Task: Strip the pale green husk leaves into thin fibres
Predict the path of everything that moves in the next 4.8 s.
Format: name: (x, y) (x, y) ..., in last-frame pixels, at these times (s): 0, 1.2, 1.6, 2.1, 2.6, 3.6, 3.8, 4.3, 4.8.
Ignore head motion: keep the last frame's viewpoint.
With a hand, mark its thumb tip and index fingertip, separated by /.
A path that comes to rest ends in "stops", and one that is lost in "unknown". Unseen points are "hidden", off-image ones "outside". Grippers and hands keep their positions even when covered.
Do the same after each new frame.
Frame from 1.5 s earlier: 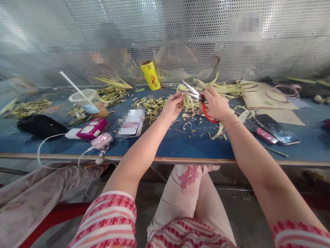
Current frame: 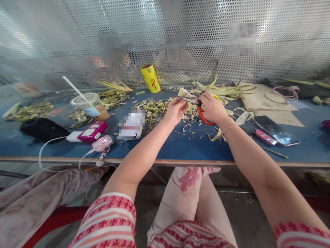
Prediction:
red-handled scissors: (199, 104) (200, 104) (201, 104) (201, 104) (215, 111) (217, 124) stops
pale green husk leaf: (184, 95) (187, 99) (187, 99) (187, 99) (186, 99) (195, 107) (196, 107) (197, 106) (198, 105)
left hand: (186, 100)/(183, 98) (187, 100)/(185, 93) (186, 100)/(185, 93) (186, 100)/(185, 93) (185, 101)/(183, 97) (196, 106)/(189, 109) (194, 109)/(189, 110) (194, 108)/(188, 112) (193, 106)/(186, 112)
right hand: (201, 107)/(197, 103) (202, 107)/(198, 103) (205, 107)/(199, 101) (205, 107)/(196, 100) (218, 108)/(218, 103) (199, 103)/(199, 105) (199, 104)/(196, 106) (203, 100)/(198, 98) (207, 93)/(203, 93)

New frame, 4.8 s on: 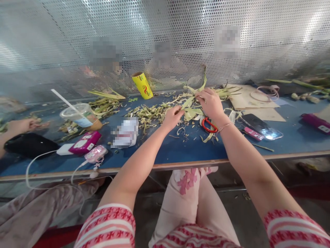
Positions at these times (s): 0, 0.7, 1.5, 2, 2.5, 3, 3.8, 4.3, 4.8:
pale green husk leaf: (189, 109) (184, 108) (177, 114) (182, 118) (187, 120) (193, 117) (191, 116) stops
left hand: (184, 110)/(178, 116) (179, 101)/(177, 113) (174, 102)/(175, 110) (184, 107)/(182, 115) (191, 108)/(183, 118) (191, 115)/(187, 119) (191, 114)/(187, 116) (183, 107)/(182, 110) (186, 109)/(187, 111)
right hand: (196, 97)/(193, 97) (191, 104)/(189, 102) (181, 114)/(176, 111) (184, 111)/(175, 109) (182, 106)/(180, 107) (193, 91)/(188, 100) (185, 104)/(184, 97) (183, 109)/(183, 104) (190, 94)/(184, 107)

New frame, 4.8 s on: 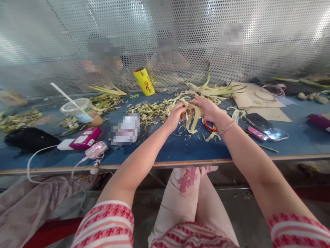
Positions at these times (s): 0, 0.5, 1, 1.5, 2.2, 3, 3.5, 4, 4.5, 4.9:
pale green husk leaf: (192, 113) (193, 112) (187, 111) (182, 108) (188, 110) (186, 106) (184, 109) (183, 110) (187, 111) (185, 112)
left hand: (189, 106)/(190, 108) (189, 109)/(186, 107) (190, 102)/(186, 104) (185, 101)/(184, 109) (180, 98)/(182, 107) (179, 95)/(181, 104) (182, 100)/(183, 109) (184, 101)/(181, 110) (181, 100)/(184, 105) (178, 101)/(183, 109)
right hand: (193, 90)/(186, 104) (187, 107)/(180, 102) (190, 104)/(188, 108) (194, 104)/(188, 99) (200, 107)/(209, 118) (195, 108)/(201, 112) (183, 112)/(190, 108) (184, 111)/(191, 113) (192, 115)/(191, 116) (191, 116)/(189, 117)

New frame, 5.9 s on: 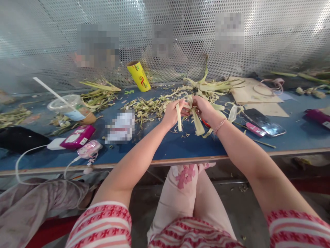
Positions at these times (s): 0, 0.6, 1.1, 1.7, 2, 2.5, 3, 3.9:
pale green husk leaf: (190, 109) (184, 107) (184, 108) (183, 107) (182, 107) (183, 108) (182, 108) (185, 108)
left hand: (185, 95)/(188, 107) (177, 91)/(181, 100) (187, 98)/(181, 103) (183, 95)/(178, 103) (180, 93)/(179, 102) (175, 93)/(178, 99) (173, 93)/(176, 98) (185, 96)/(179, 100)
right hand: (191, 96)/(190, 103) (184, 90)/(183, 99) (182, 94)/(188, 100) (181, 97)/(183, 100) (182, 96)/(183, 99) (183, 96)/(184, 98) (181, 96)/(182, 98) (181, 95)/(185, 97)

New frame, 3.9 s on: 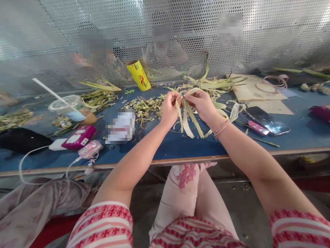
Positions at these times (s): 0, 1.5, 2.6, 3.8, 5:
left hand: (185, 94)/(180, 99) (188, 107)/(183, 102) (182, 101)/(180, 101) (179, 97)/(180, 101) (180, 98)/(179, 102)
right hand: (181, 94)/(186, 95) (189, 107)/(187, 102) (190, 101)/(187, 101) (188, 104)/(185, 101) (189, 98)/(189, 102)

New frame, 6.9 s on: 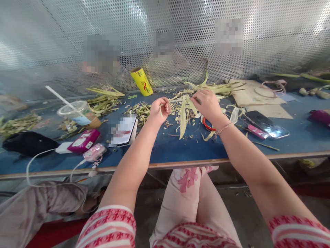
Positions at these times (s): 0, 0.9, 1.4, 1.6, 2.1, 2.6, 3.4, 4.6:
pale green husk leaf: (184, 106) (186, 107) (190, 110) (189, 108) (195, 108) (194, 101) (183, 111) (180, 110)
left hand: (167, 101)/(166, 101) (175, 106)/(177, 107) (193, 111)/(193, 112) (189, 111)/(190, 110) (192, 116)/(197, 106) (191, 115)/(188, 94) (181, 110)/(183, 96) (184, 108)/(184, 98)
right hand: (192, 97)/(191, 101) (189, 97)/(191, 101) (189, 103)/(194, 106) (189, 103)/(194, 107) (193, 99)/(194, 100) (194, 96)/(192, 95) (181, 109)/(181, 109) (181, 97)/(188, 106)

